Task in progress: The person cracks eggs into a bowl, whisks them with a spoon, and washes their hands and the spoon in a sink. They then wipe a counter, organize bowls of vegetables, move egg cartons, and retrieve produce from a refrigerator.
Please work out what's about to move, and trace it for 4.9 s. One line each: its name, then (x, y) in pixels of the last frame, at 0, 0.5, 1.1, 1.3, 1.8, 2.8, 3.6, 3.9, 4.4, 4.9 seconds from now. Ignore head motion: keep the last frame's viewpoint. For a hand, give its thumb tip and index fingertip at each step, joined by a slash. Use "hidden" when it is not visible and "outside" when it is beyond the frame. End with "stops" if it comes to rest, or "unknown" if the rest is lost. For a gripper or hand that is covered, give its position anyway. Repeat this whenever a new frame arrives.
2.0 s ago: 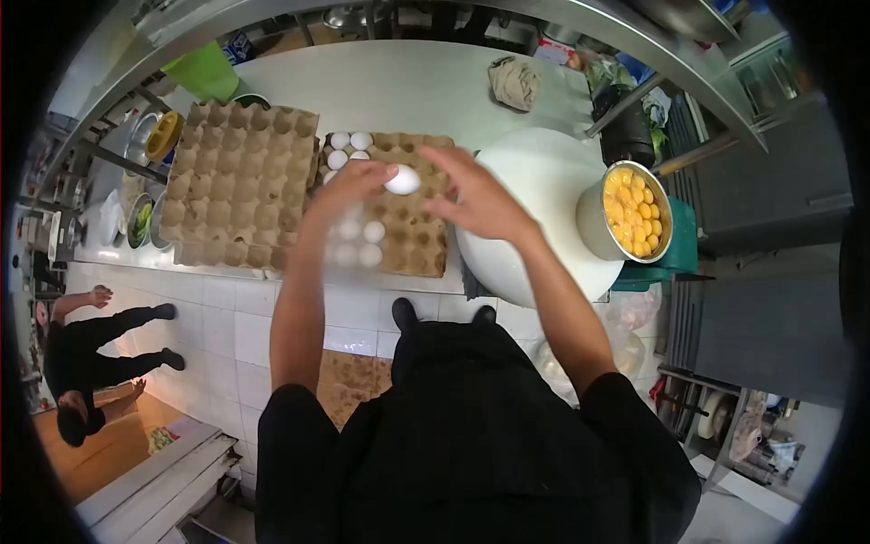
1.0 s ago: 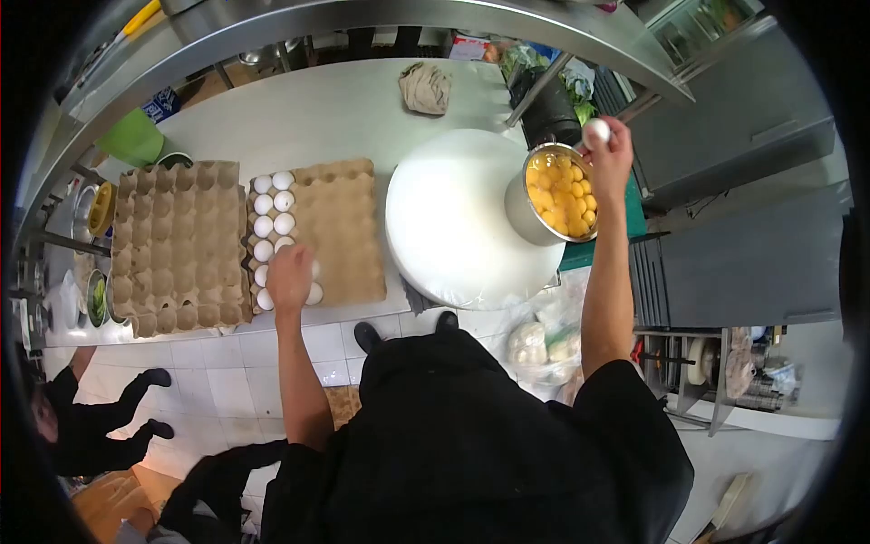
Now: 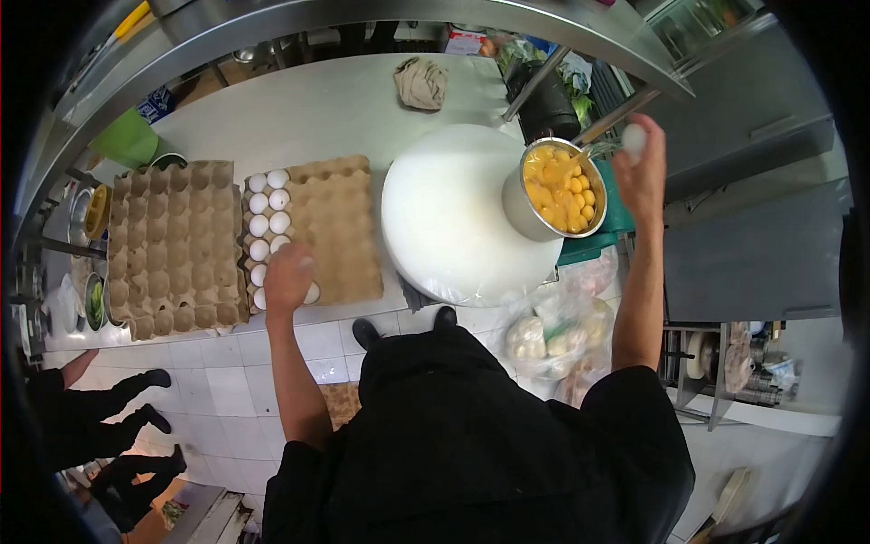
white egg: (315, 258) (320, 254) (554, 128) (601, 135) (585, 156) (593, 158) hidden hidden hidden hidden
white egg: (310, 292) (310, 292) (310, 292) (310, 292) (310, 292) (310, 288) (466, 200) (532, 171) (597, 132) (590, 155)
left hand: (308, 263)/(304, 251) (311, 256)/(308, 231) (409, 189)/(426, 194) (403, 206)/(418, 210) (415, 248)/(418, 245) (307, 298)/(311, 280) (465, 195)/(454, 165) (534, 163)/(504, 140) (475, 156)/(470, 152) (481, 167)/(477, 168)
right hand: (623, 151)/(630, 120) (616, 159)/(639, 141) (549, 134)/(552, 116) (608, 126)/(606, 114) (580, 163)/(581, 150) (590, 175)/(589, 145) (633, 179)/(664, 171) (535, 186)/(530, 150) (611, 124)/(602, 111) (581, 163)/(586, 144)

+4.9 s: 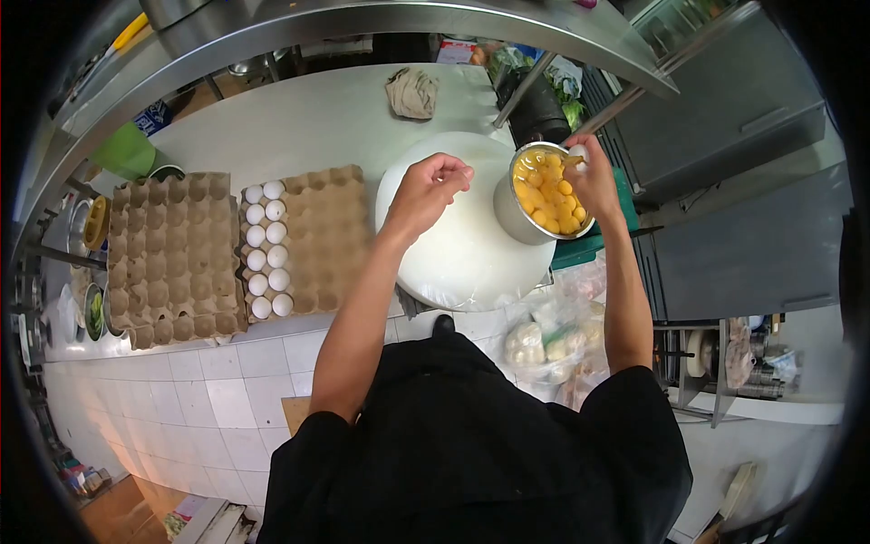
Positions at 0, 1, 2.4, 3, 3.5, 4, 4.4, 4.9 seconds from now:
steel bowl of cracked eggs: (546, 193) (547, 193) (430, 301) (272, 463) (260, 517) outside outside outside
left hand: (470, 172)/(466, 173) (498, 191)/(494, 195) (389, 360)/(397, 369) (279, 515)/(286, 517) outside outside outside outside
right hand: (569, 165)/(574, 146) (593, 182)/(588, 184) (472, 257)/(477, 257) (259, 428)/(261, 426) (231, 496)/(231, 491) outside outside outside

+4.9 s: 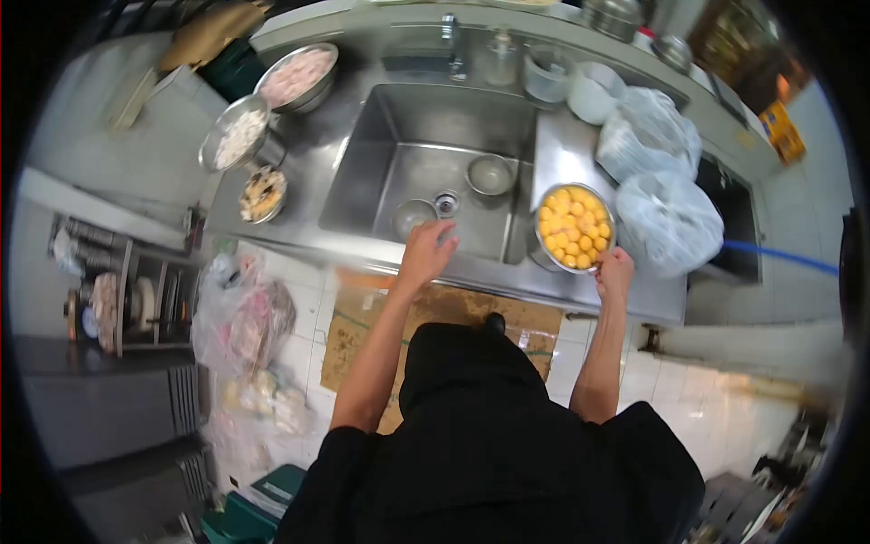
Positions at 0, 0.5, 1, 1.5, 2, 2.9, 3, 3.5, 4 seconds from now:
steel bowl of cracked eggs: (572, 228) (578, 184) stops
metal spoon: hidden hidden hidden hidden (556, 52) (472, 139) (474, 146) (452, 143) (448, 118)
left hand: (455, 241)/(452, 224) (453, 101)/(459, 79) (444, 99)/(447, 103) (455, 99)/(469, 103) (469, 81)/(478, 85) (459, 123)/(460, 119) (467, 130)/(468, 123) (449, 109)/(457, 115) (443, 95)/(461, 104)
right hand: (601, 253)/(606, 258) (604, 212)/(603, 217) (451, 87)/(447, 91) (457, 98)/(462, 109) (542, 63)/(543, 65) (479, 139)/(481, 140) (481, 151)/(482, 150) (445, 111)/(445, 116) (439, 119)/(441, 122)

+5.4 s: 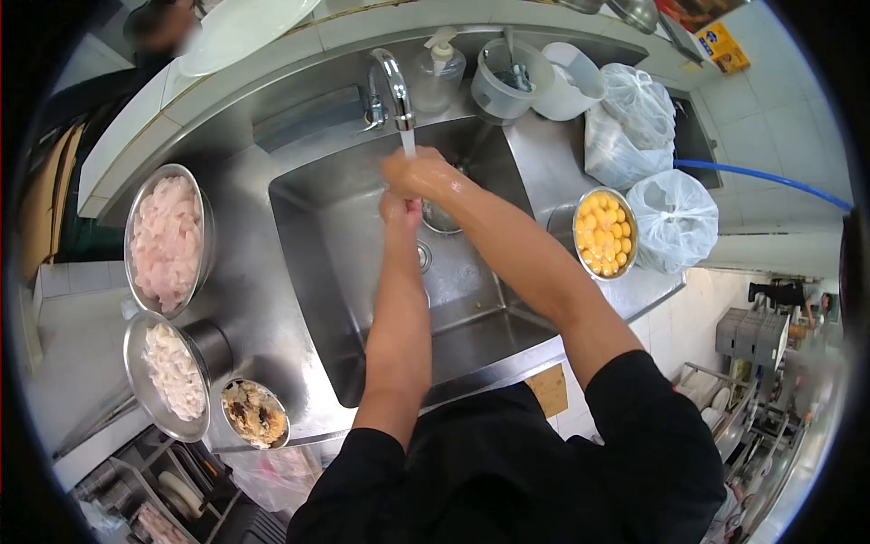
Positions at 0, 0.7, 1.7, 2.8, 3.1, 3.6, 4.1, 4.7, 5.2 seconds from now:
steel bowl of cracked eggs: (598, 234) (598, 234) (601, 235) (570, 195) (572, 194) stops
left hand: (397, 179)/(400, 174) (421, 181)/(429, 169) (518, 176)/(508, 185) (564, 226)/(567, 238) (557, 218)/(559, 229) stops
right hand: (394, 176)/(402, 173) (413, 200)/(411, 190) (652, 260)/(649, 249) (603, 226)/(602, 221) (603, 227)/(600, 224) (594, 224)/(583, 219) (600, 219)/(596, 214) (595, 221)/(591, 216) (603, 222)/(598, 216)

